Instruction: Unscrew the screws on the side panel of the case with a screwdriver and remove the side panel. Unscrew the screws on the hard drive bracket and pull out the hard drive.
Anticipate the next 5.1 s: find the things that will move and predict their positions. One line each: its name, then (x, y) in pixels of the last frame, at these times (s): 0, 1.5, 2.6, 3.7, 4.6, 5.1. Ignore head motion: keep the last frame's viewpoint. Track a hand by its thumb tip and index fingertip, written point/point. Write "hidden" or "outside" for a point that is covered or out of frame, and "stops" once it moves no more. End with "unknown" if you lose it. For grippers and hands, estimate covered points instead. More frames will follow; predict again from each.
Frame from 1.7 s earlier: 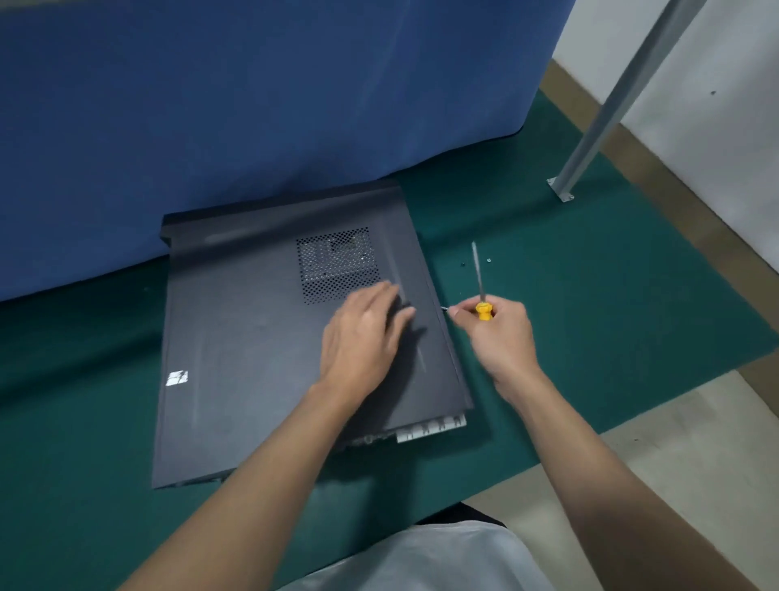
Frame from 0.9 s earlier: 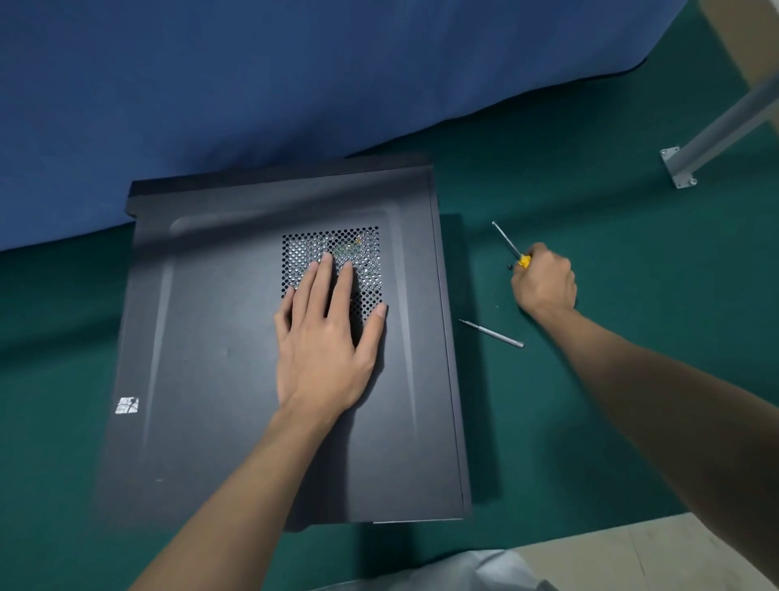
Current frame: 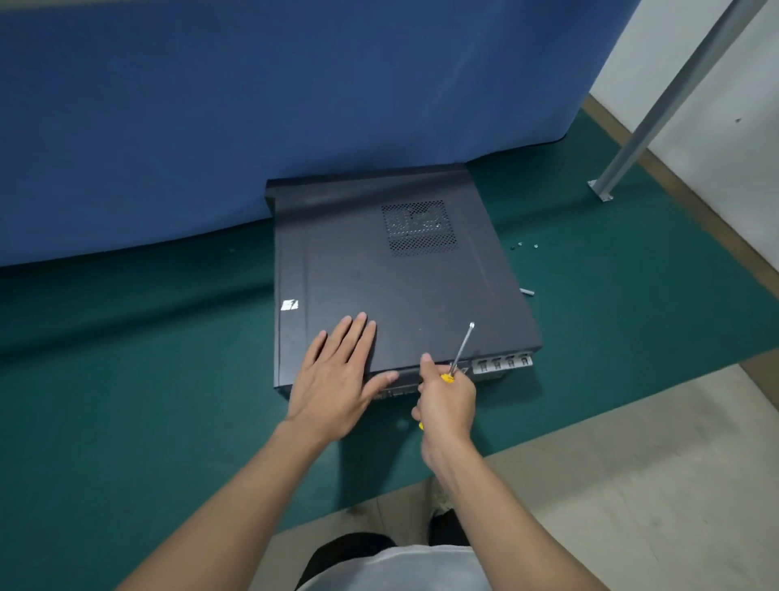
yellow-handled screwdriver: (449, 375) (419, 407) (617, 249) (700, 322) (660, 371) (610, 349)
dark gray side panel: (392, 274) (395, 274) (553, 189) (667, 262) (632, 286) (636, 285)
left hand: (393, 370)/(370, 315) (354, 381)/(339, 324) (499, 236)/(514, 243) (526, 286)/(510, 256) (520, 287)/(510, 284) (528, 285)/(512, 260)
right hand: (425, 354)/(424, 376) (398, 360)/(407, 380) (592, 211)/(595, 206) (687, 288)/(693, 290) (659, 349)/(643, 365) (604, 341)/(602, 333)

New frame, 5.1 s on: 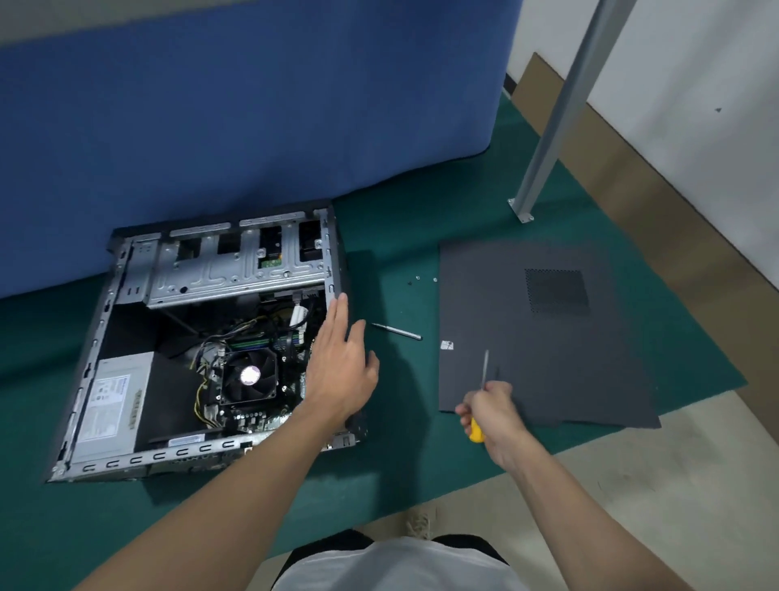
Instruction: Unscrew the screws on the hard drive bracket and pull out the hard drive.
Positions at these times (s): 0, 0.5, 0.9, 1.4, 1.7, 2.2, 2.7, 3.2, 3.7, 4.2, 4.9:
yellow-handled screwdriver: (480, 412) (361, 274) (330, 235) (321, 230) (301, 229) (296, 227) (301, 229) (303, 229) (308, 231) (304, 229) (302, 228)
left hand: (369, 346)/(359, 315) (313, 316)/(291, 275) (313, 301)/(308, 266) stops
right hand: (471, 403)/(475, 392) (365, 276)/(358, 277) (328, 225)/(335, 227) (315, 220)/(322, 222) (294, 218)/(308, 214) (301, 223)/(308, 212) (277, 213)/(306, 212) (271, 216)/(308, 210) (272, 214)/(310, 211) (277, 210)/(308, 206) (280, 224)/(302, 215)

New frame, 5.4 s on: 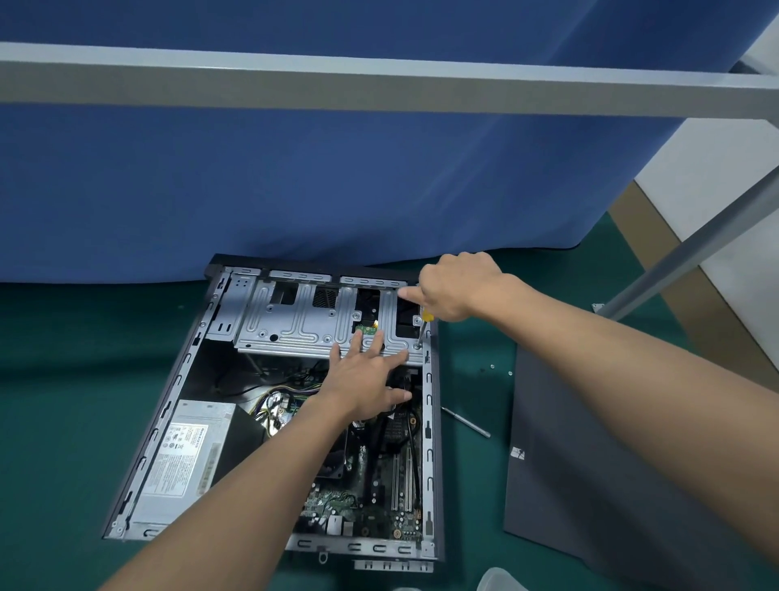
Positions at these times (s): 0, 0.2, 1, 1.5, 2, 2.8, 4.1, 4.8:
yellow-handled screwdriver: (427, 314) (423, 312) (421, 309) (427, 314) (424, 312) (425, 313) (524, 324) (521, 332)
left hand: (409, 389)/(406, 344) (409, 389)/(406, 344) (409, 389)/(406, 344) (409, 389)/(406, 344) (408, 390)/(406, 344) (414, 342)/(412, 331) (398, 343)/(404, 336) (422, 340)/(415, 338)
right hand: (401, 290)/(442, 295) (424, 299)/(424, 299) (414, 300)/(424, 291) (410, 290)/(436, 293) (409, 295)/(430, 291) (410, 293)/(427, 287) (531, 308)/(537, 319) (529, 317)/(532, 330)

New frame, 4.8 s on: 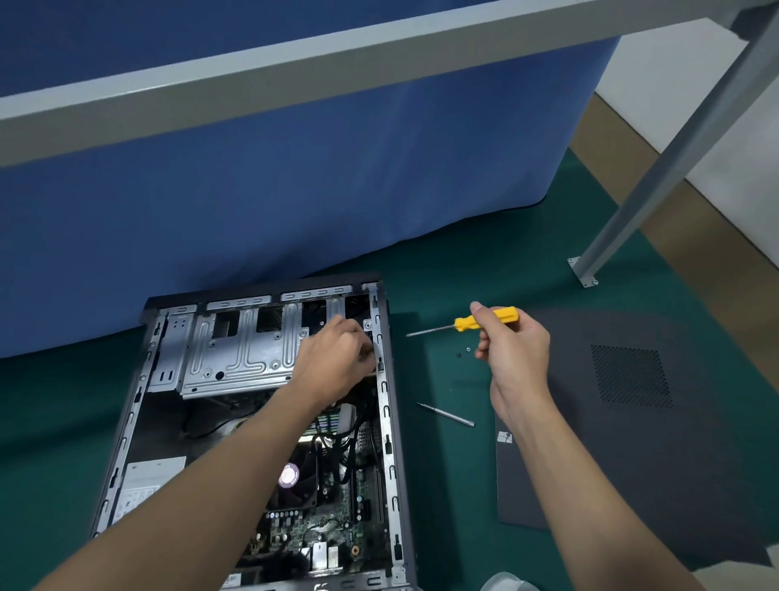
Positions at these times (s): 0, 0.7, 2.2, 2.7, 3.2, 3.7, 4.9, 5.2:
yellow-handled screwdriver: (467, 323) (421, 319) (326, 258) (284, 293) (278, 298) stops
small silver screw: (370, 356) (389, 316) (374, 342) hidden hidden hidden hidden hidden
left hand: (374, 346)/(369, 344) (389, 314)/(393, 317) (310, 348)/(280, 315) (308, 358)/(292, 322) (310, 359)/(295, 325) (310, 359)/(295, 323) (310, 359)/(293, 324) (309, 358)/(288, 321)
right hand: (473, 305)/(479, 318) (392, 316)/(390, 307) (317, 242)/(325, 231) (273, 279)/(270, 264) (267, 287)/(286, 282) (284, 293)/(285, 292) (252, 300)/(282, 287) (270, 296)/(273, 292)

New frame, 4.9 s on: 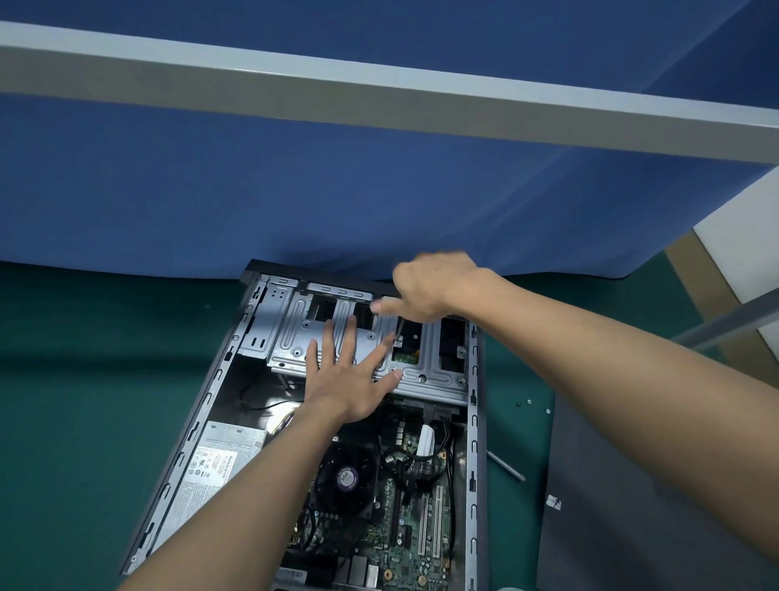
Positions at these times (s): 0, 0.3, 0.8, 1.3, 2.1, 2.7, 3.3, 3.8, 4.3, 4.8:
left hand: (401, 368)/(389, 328) (400, 368)/(384, 324) (401, 368)/(385, 326) (399, 369)/(385, 326) (400, 368)/(385, 325) (400, 368)/(384, 325) (399, 368)/(385, 324) (399, 368)/(384, 324) (398, 364)/(382, 321) (394, 341)/(391, 328)
right hand: (379, 298)/(414, 295) (397, 299)/(400, 296) (377, 286)/(417, 292) (397, 284)/(414, 284) (383, 293)/(414, 292) (401, 294)/(420, 293) (416, 291)/(423, 292) (387, 294)/(423, 292) (412, 292)/(415, 296) (407, 297)/(402, 293)

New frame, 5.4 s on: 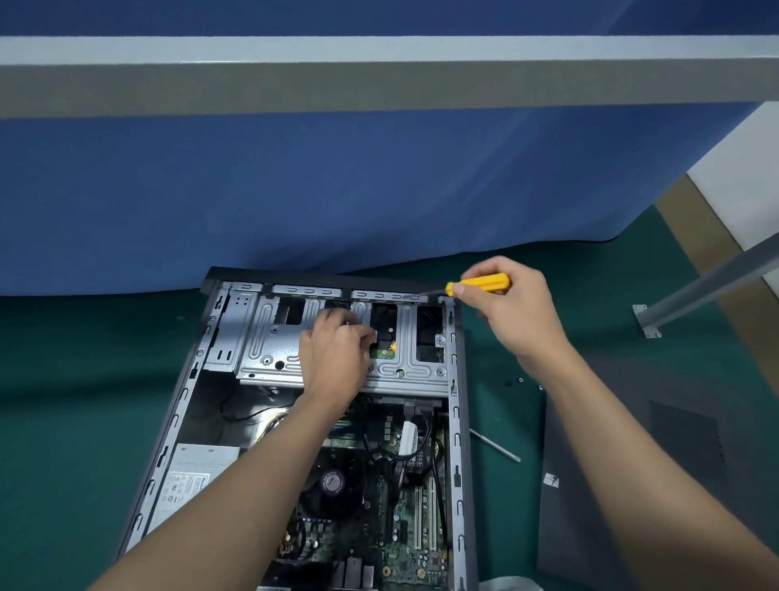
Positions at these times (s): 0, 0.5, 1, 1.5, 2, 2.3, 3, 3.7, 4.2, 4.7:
yellow-handled screwdriver: (460, 288) (509, 318) (478, 327) (488, 331) (498, 375) (492, 380) (469, 447) (475, 486) stops
hard drive with green circuit board: (402, 345) (402, 345) (402, 345) (402, 345) (402, 345) (402, 345) (404, 352) (407, 399) (408, 397) (391, 451)
small silver screw: (371, 334) (376, 330) (444, 324) (460, 329) (469, 348) (473, 358) (482, 377) hidden hidden hidden
left hand: (368, 334)/(372, 328) (372, 317)/(370, 317) (447, 327)/(446, 329) (460, 330)/(468, 333) (412, 346)/(389, 312) (395, 347)/(378, 325) (387, 405)/(376, 393) (394, 405)/(387, 411) (411, 401)/(382, 395) (399, 470)/(365, 427)
right hand: (451, 286)/(463, 285) (518, 282)/(510, 308) (450, 324)/(451, 316) (471, 331)/(466, 325) (487, 371)/(486, 372) (481, 380)/(482, 374) (484, 428)/(472, 427) (442, 394)/(466, 381) stops

